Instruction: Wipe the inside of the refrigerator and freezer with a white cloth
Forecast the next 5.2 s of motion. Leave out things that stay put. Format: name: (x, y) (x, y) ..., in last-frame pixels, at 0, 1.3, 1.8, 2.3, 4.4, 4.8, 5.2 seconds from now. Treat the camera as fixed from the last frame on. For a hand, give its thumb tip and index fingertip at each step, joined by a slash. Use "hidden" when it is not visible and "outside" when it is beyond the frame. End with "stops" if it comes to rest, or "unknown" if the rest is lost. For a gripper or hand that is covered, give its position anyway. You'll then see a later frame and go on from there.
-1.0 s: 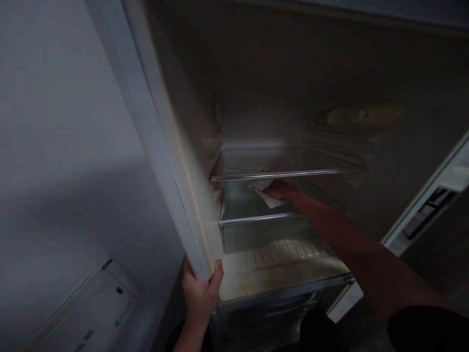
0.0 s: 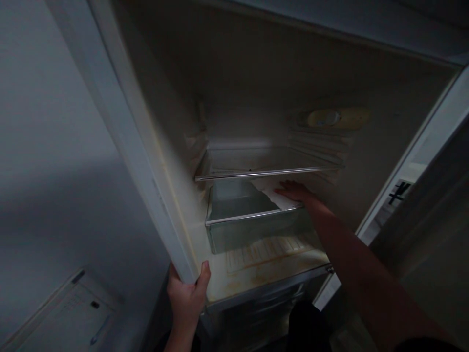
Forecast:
white cloth: hidden (264, 200) (244, 199) (223, 197) hidden (270, 235) (237, 254)

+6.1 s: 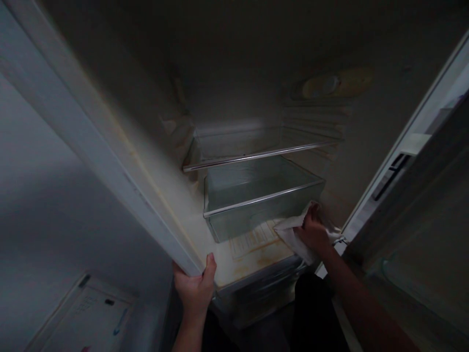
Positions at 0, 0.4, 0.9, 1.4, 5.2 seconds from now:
white cloth: (302, 236) (283, 249) (268, 232) (275, 244) hidden
right hand: (297, 225)/(309, 208) (283, 231)/(278, 226) (277, 221)/(275, 223) (276, 223)/(272, 216) unknown

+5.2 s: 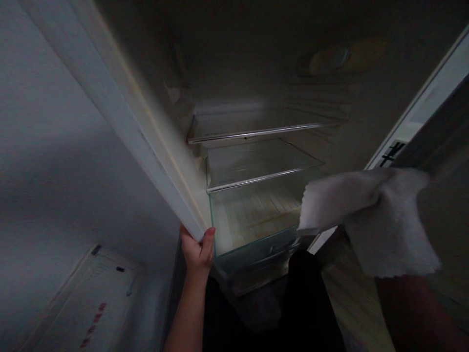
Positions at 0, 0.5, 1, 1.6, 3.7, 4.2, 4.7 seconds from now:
white cloth: hidden hidden (240, 237) (261, 213) (263, 210) (251, 221) (239, 233)
left hand: (213, 226)/(193, 215) (211, 229)/(196, 218) (210, 229)/(198, 221) (209, 232)/(197, 227) stops

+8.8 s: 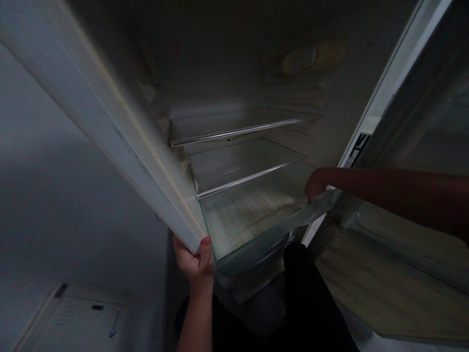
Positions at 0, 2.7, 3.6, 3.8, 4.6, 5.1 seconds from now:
white cloth: hidden (254, 191) (221, 216) (210, 217) (276, 175) (286, 191)
clear greenish crisper drawer: (256, 220) (261, 181) (259, 175) stops

